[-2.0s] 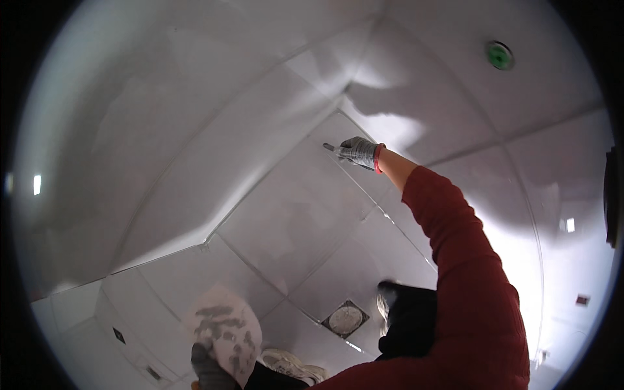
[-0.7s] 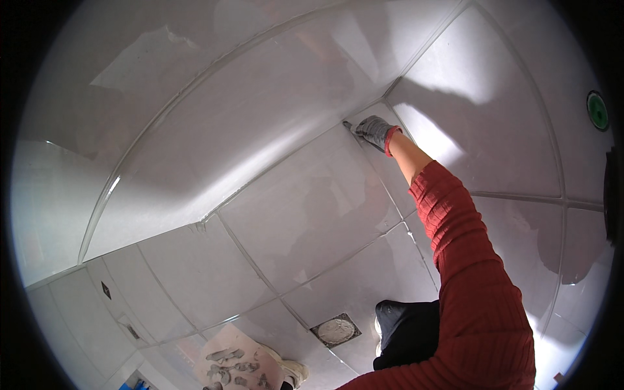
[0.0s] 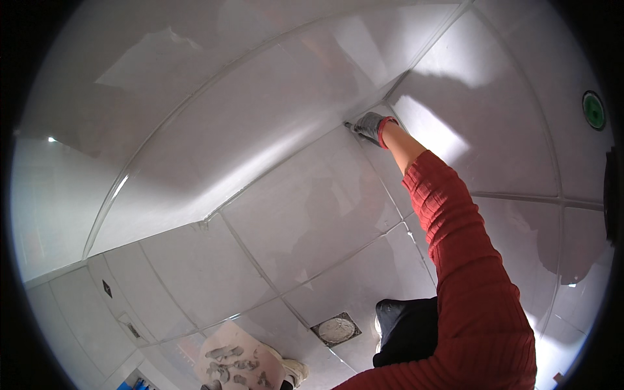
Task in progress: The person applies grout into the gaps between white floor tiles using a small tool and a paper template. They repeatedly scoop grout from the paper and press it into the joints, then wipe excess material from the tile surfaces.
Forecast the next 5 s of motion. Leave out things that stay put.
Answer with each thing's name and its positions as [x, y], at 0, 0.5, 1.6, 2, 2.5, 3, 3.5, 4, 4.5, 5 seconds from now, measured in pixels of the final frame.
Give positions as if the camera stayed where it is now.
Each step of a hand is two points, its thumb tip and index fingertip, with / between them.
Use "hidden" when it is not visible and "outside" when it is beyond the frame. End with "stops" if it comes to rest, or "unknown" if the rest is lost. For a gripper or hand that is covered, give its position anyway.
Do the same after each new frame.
small metal grout tool: [355, 130] [368, 150] [404, 207] [415, 215] [419, 217] [425, 218] [430, 222] [447, 257] [475, 317] [477, 366]
grout-smeared paper sheet: [239, 361] [235, 365] [256, 373] [262, 373] [274, 376] [284, 379] [294, 380] [295, 376] [298, 361] [326, 368]
left hand: [196, 361]/[225, 343] [196, 371]/[226, 349] outside/[243, 371] outside/[240, 370] outside/[261, 371] outside/[269, 372] outside/[273, 371] outside/[274, 368] [259, 380]/[282, 344] [279, 386]/[314, 347]
right hand: [361, 134]/[360, 132] [375, 155]/[372, 151] [404, 208]/[410, 210] [411, 212]/[423, 222] [419, 219]/[428, 226] [424, 218]/[431, 224] [430, 219]/[437, 227] [449, 255]/[448, 256] [476, 319]/[478, 324] [475, 365]/[478, 365]

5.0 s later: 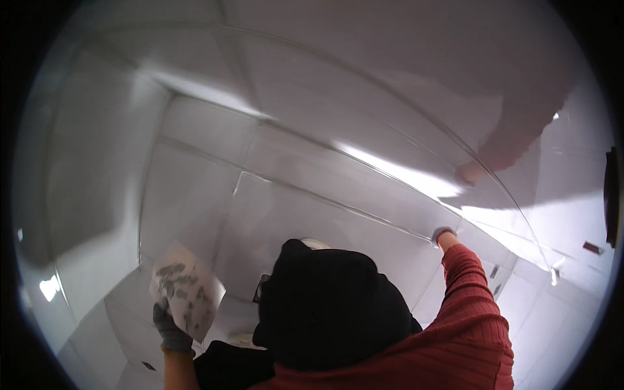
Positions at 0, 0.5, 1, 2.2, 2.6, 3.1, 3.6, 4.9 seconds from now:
small metal grout tool: [434, 242] [269, 300] [210, 313] [207, 306] [251, 290] [242, 252] [245, 244] [251, 240]
grout-smeared paper sheet: [187, 291] [192, 326] [203, 326] [183, 326] [165, 307] [173, 306] [175, 302] [176, 294]
left hand: [160, 301]/[174, 280] [174, 337]/[181, 319] [187, 340]/[191, 318] [167, 339]/[166, 320] [152, 324]/[150, 301] [158, 324]/[160, 302] [161, 320]/[164, 295] [160, 311]/[163, 288]
right hand: [431, 242]/[435, 240] [276, 308]/[293, 305] [210, 318]/[222, 313] [223, 307]/[221, 304] [253, 295]/[266, 290] [242, 252]/[240, 258] [244, 243]/[242, 250] [250, 233]/[248, 240]

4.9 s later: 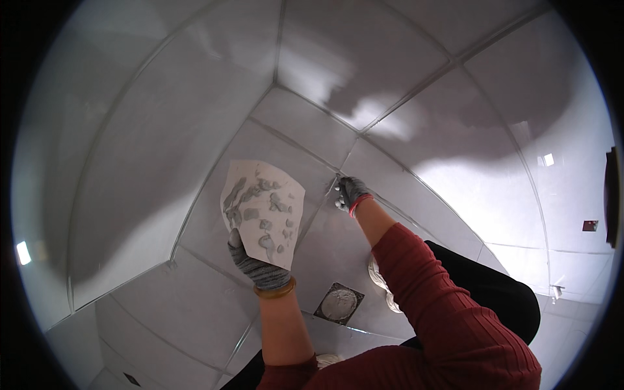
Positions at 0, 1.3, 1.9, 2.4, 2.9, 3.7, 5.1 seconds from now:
small metal grout tool: [338, 184] hidden [299, 254] [302, 253] [401, 216] [350, 162] [351, 163]
grout-smeared paper sheet: [262, 212] [252, 207] [267, 202] [280, 202] [266, 193] [264, 237] [269, 239]
left hand: [231, 233]/[244, 202] [224, 228]/[237, 185] [229, 224]/[245, 194] [238, 225]/[253, 197] [224, 218]/[235, 181] [233, 265]/[242, 239] [239, 266]/[247, 240]
right hand: [339, 177]/[336, 184] [301, 257]/[304, 261] [307, 255]/[303, 254] [305, 258]/[316, 263] [405, 220]/[410, 209] [347, 164]/[355, 160] [352, 165]/[359, 160]

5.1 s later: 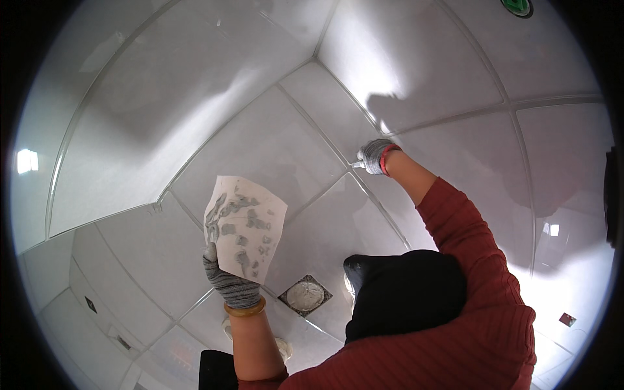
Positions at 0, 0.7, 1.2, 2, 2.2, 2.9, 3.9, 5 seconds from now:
small metal grout tool: [359, 164] [357, 166] [359, 162] [372, 153] [377, 149] [381, 143] [378, 145] [327, 204]
grout-smeared paper sheet: [244, 227] [246, 227] [246, 227] [243, 225] [246, 224] [251, 221] [260, 214] [286, 202]
left hand: [207, 248]/[223, 222] [210, 247]/[225, 223] [210, 247]/[224, 222] [204, 243]/[222, 217] [205, 241]/[224, 216] [212, 238]/[227, 214] [221, 229]/[240, 206] [239, 221]/[260, 188]
right hand: [359, 167]/[368, 163] [367, 166]/[367, 163] [375, 161]/[372, 156] [371, 149]/[368, 153] [376, 143]/[372, 148] [380, 137]/[375, 137] [377, 138]/[376, 146] [331, 212]/[329, 208]

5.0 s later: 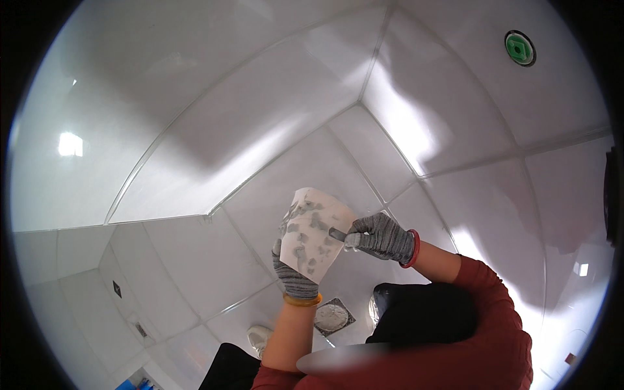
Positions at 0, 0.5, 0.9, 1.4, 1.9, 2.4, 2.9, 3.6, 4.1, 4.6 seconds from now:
small metal grout tool: [345, 238] [351, 236] [370, 222] [412, 266] outside outside [274, 370] [272, 328] [279, 332] [308, 361]
grout-smeared paper sheet: [314, 232] [319, 232] [318, 217] [371, 210] [379, 239] [305, 260] [230, 305] [240, 288] [244, 282] [255, 317]
left hand: [276, 241]/[296, 219] [289, 240]/[304, 218] [290, 221]/[306, 204] [366, 217]/[373, 191] [368, 220]/[391, 219] [279, 228]/[317, 237] [197, 284]/[233, 284] [204, 263]/[236, 269] [213, 258]/[239, 260] [213, 300]/[249, 303]
right hand: [347, 244]/[347, 241] [352, 240]/[354, 244] [374, 228]/[379, 224] [412, 274]/[414, 273] outside outside [272, 373]/[280, 373] [271, 334]/[271, 334] [279, 340]/[281, 340] [310, 367]/[312, 366]

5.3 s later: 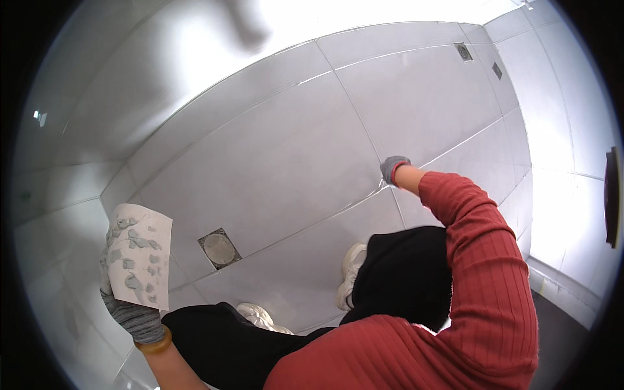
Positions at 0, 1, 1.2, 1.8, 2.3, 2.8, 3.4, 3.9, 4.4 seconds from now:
small metal grout tool: [382, 182] [292, 99] [286, 86] [288, 78] [284, 73] [285, 74] [292, 93] [299, 107] [301, 110]
grout-smeared paper sheet: [138, 255] [150, 252] [155, 254] [148, 250] stops
left hand: [108, 271]/[116, 244] [132, 273]/[136, 251] [132, 270]/[139, 253] [122, 266]/[133, 249] stops
right hand: [395, 180]/[394, 177] [285, 98]/[297, 106] [281, 85]/[292, 92] [287, 77]/[295, 81] [282, 71]/[294, 76] [282, 73]/[293, 78] [285, 90]/[299, 95] [290, 102]/[308, 113] [293, 106]/[313, 118]

